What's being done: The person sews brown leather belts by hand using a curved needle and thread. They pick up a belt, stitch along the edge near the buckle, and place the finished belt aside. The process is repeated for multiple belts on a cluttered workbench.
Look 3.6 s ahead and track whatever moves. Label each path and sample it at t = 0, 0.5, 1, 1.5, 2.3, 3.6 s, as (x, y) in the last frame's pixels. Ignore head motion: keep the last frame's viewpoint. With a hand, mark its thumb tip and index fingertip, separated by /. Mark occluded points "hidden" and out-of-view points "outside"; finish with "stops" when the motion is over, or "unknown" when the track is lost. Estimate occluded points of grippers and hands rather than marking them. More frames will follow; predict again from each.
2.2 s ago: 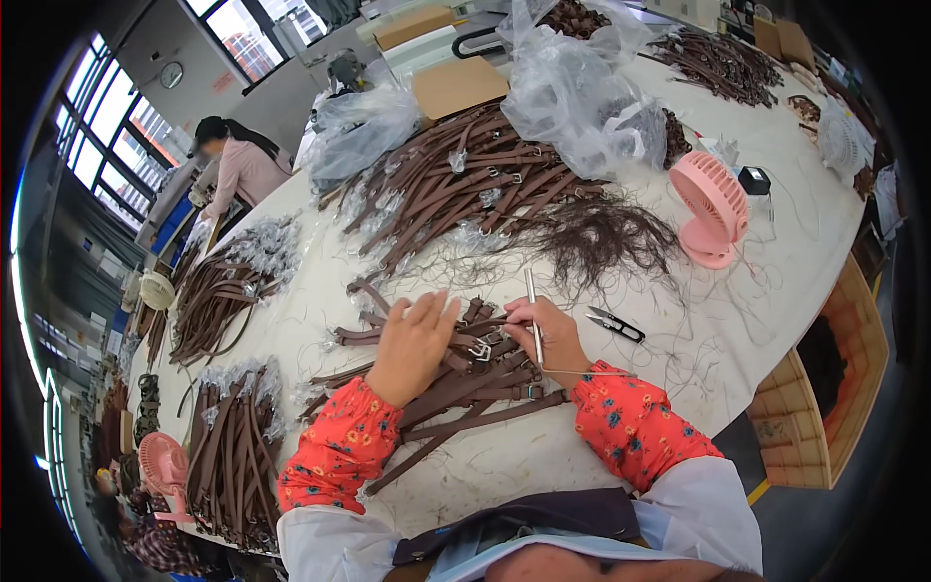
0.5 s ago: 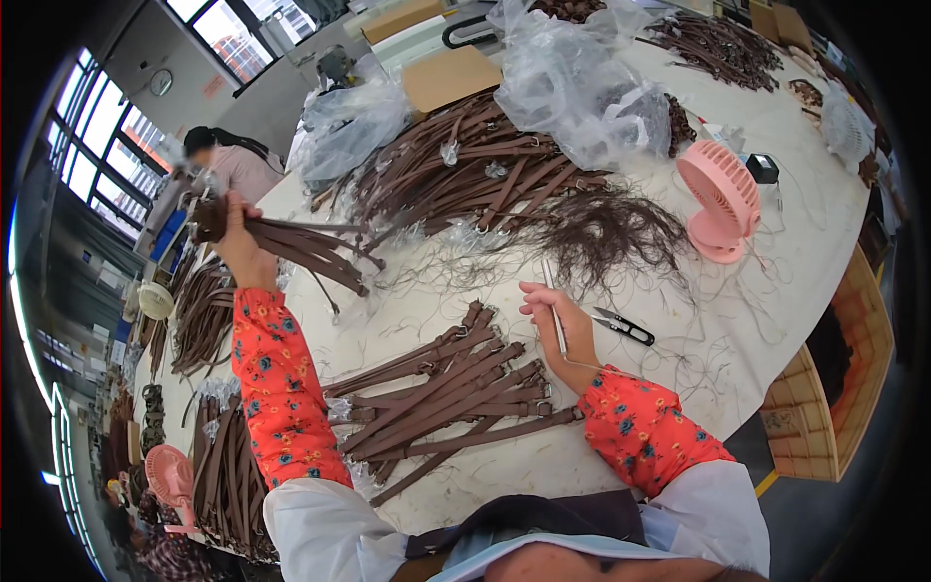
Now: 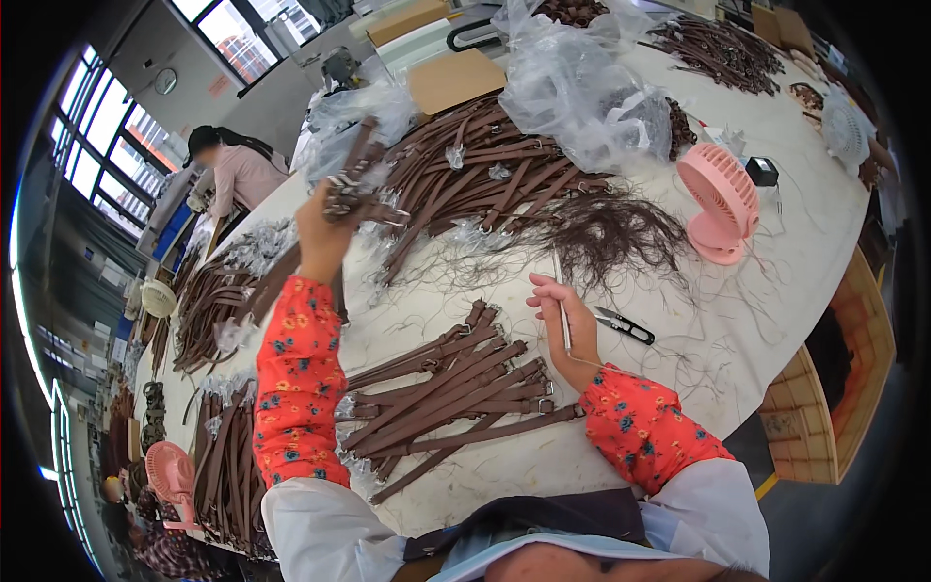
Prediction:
silver pen-shaped metal tool: (561, 304) (570, 299) (571, 300) (567, 295) (570, 297) (598, 386)
bunch of brown leather belts: (317, 233) (453, 242) (277, 261) (325, 213) (371, 223) (392, 452)
left hand: (352, 203)/(344, 185) (523, 233)/(527, 211) (216, 215)/(216, 214) (330, 214)/(317, 197) (393, 207)/(384, 189) (461, 463)/(473, 423)
right hand: (546, 300)/(538, 292) (554, 303)/(548, 288) (553, 298)/(547, 288) (549, 299)/(542, 291) (549, 299)/(544, 292) (577, 394)/(571, 380)

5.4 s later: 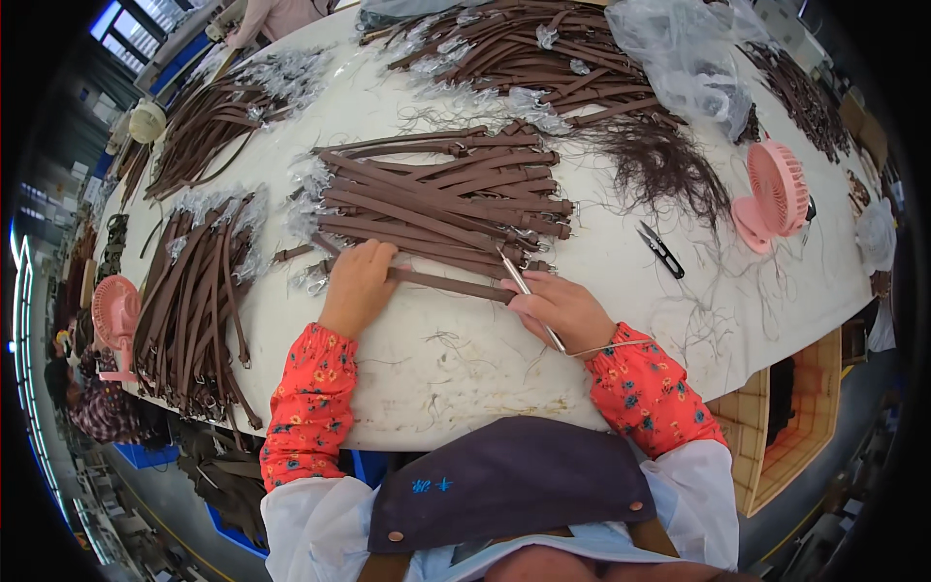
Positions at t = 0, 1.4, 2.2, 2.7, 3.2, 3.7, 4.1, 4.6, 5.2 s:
silver pen-shaped metal tool: (531, 300) (543, 298) (531, 313) (556, 298) (567, 289) (562, 295) (562, 296) (561, 296) (571, 285)
bunch of brown leather belts: (429, 221) (451, 233) (439, 244) stops
brown leather belt with buckle: (429, 281) (416, 303) (410, 327) stops
left hand: (398, 269)/(394, 254) (438, 222)/(442, 199) (496, 339)/(495, 314) (476, 350)/(482, 321) (491, 329)/(489, 323) (498, 326)/(494, 319) (499, 326)/(494, 319) unknown
right hand: (525, 314)/(517, 303) (523, 312)/(521, 301) (520, 336)/(521, 325) (539, 312)/(523, 282) (550, 288)/(534, 309) (537, 301)/(542, 344) (535, 304)/(542, 347) (534, 303)/(542, 347) (551, 285)/(537, 303)

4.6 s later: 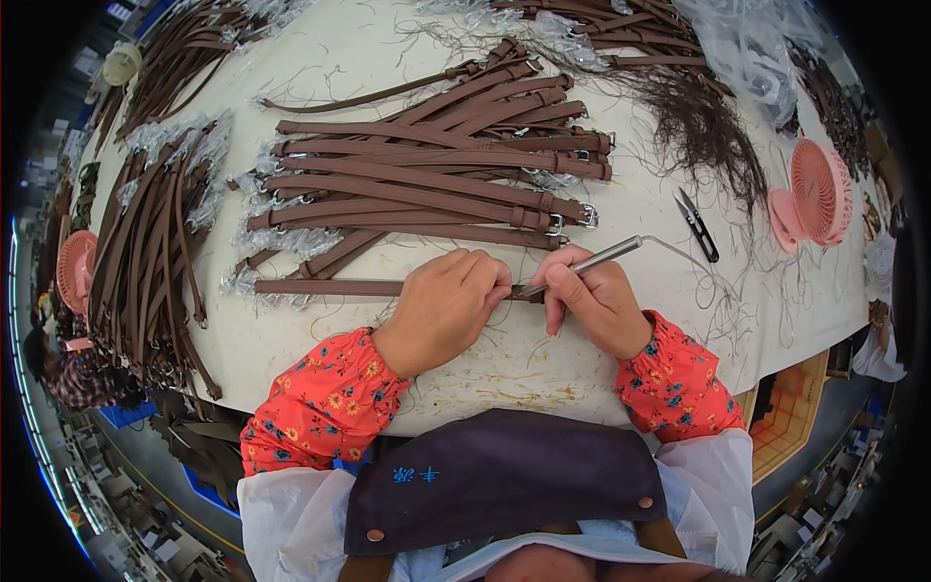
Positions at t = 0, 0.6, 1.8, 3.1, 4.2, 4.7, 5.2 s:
silver pen-shaped metal tool: (583, 265) (599, 253) (597, 258) (582, 270) (585, 264) (604, 262) (600, 274)
brown leather belt with buckle: (399, 288) (398, 288) (399, 290) (396, 286) (395, 287) (395, 301) (397, 328)
brown leather belt with buckle: (429, 228) (429, 228) (429, 228) (429, 228) (429, 228) (429, 228) (413, 257)
right hand: (551, 270)/(553, 324) (576, 250)/(553, 269) (571, 255)/(544, 271) (555, 273)/(536, 290) (557, 266)/(537, 288) (578, 261)/(551, 267) (575, 268)/(552, 252)

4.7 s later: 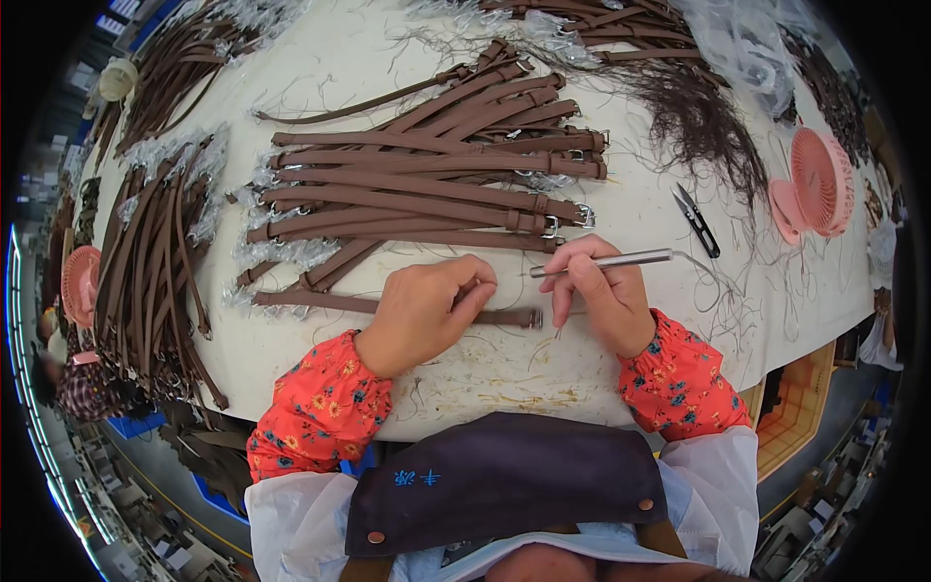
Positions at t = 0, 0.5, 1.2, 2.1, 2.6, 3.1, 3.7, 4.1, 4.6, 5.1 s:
silver pen-shaped metal tool: (601, 262) (596, 275) (585, 261) (582, 264) (586, 258) (586, 259) (614, 254) (608, 250) (586, 267) (585, 268)
brown leather belt with buckle: (393, 308) (395, 336) stops
brown leather belt with buckle: (429, 236) (407, 265) stops
left hand: (482, 292)/(482, 281) (469, 298)/(481, 273) (497, 296)/(495, 288) (498, 290)/(493, 283) (499, 285)/(494, 279) (500, 286)/(494, 279) (492, 305)/(488, 298) (496, 313)/(496, 300) (492, 294)/(495, 286) (495, 283)/(494, 277)
right hand: (574, 262)/(547, 269) (571, 270)/(547, 254) (560, 260)/(546, 294) (554, 263)/(551, 314) (559, 257)/(545, 301) (559, 256)/(547, 306) (589, 246)/(559, 244) (587, 244)/(555, 261) (558, 266)/(547, 307) (559, 265)/(544, 299)

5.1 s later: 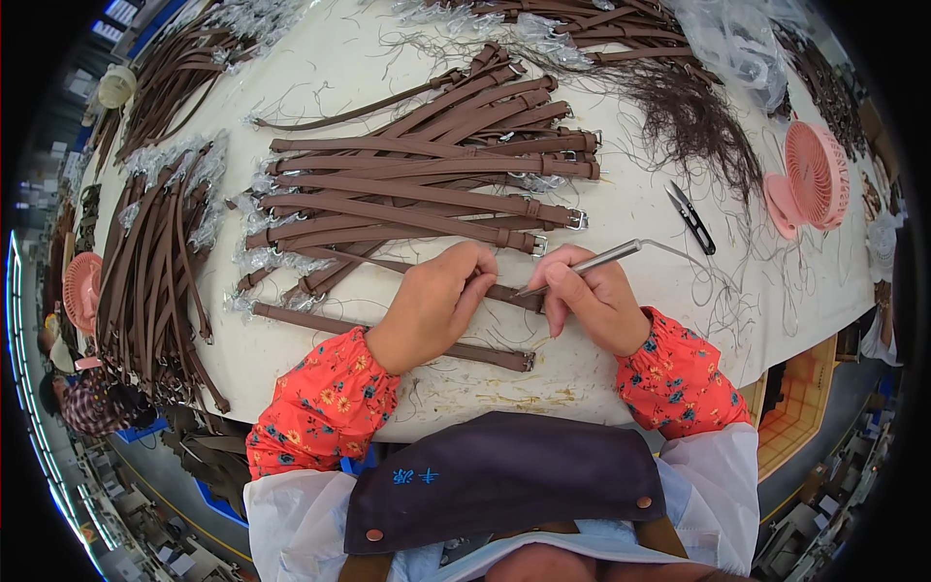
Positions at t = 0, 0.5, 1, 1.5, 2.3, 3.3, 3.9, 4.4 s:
silver pen-shaped metal tool: (580, 268) (583, 261) (580, 262) (610, 255) (549, 292) (582, 262) stops
brown leather belt with buckle: (403, 268) (403, 270) (403, 269) (396, 292) stops
brown leather belt with buckle: (400, 215) (400, 215) (400, 215) (400, 215) (404, 259) stops
left hand: (492, 284)/(491, 278) (499, 282)/(497, 278) (497, 280)/(495, 276) (494, 341)/(500, 326) (460, 292)/(467, 262) (496, 287)/(491, 280) stops
right hand: (554, 265)/(540, 299) (556, 259)/(554, 320) (551, 265)/(556, 326) (585, 247)/(557, 247) (530, 306)/(526, 290) (549, 267)/(538, 292) stops

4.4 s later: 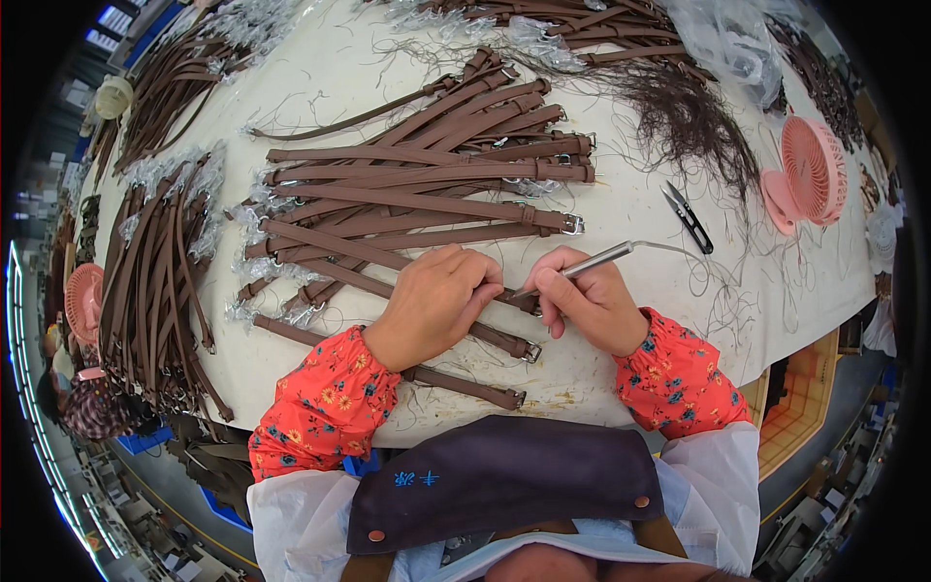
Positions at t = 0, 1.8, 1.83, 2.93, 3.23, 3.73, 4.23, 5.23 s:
silver pen-shaped metal tool: (576, 268) (597, 253) (598, 254) (587, 260) (585, 261) (585, 261) (598, 251) (582, 265)
right hand: (542, 275)/(532, 293) (571, 249)/(549, 260) (571, 249)/(549, 260) (556, 261)/(543, 284) (552, 263)/(541, 283) (553, 262)/(539, 281) (571, 246)/(550, 264) (552, 270)/(541, 288)

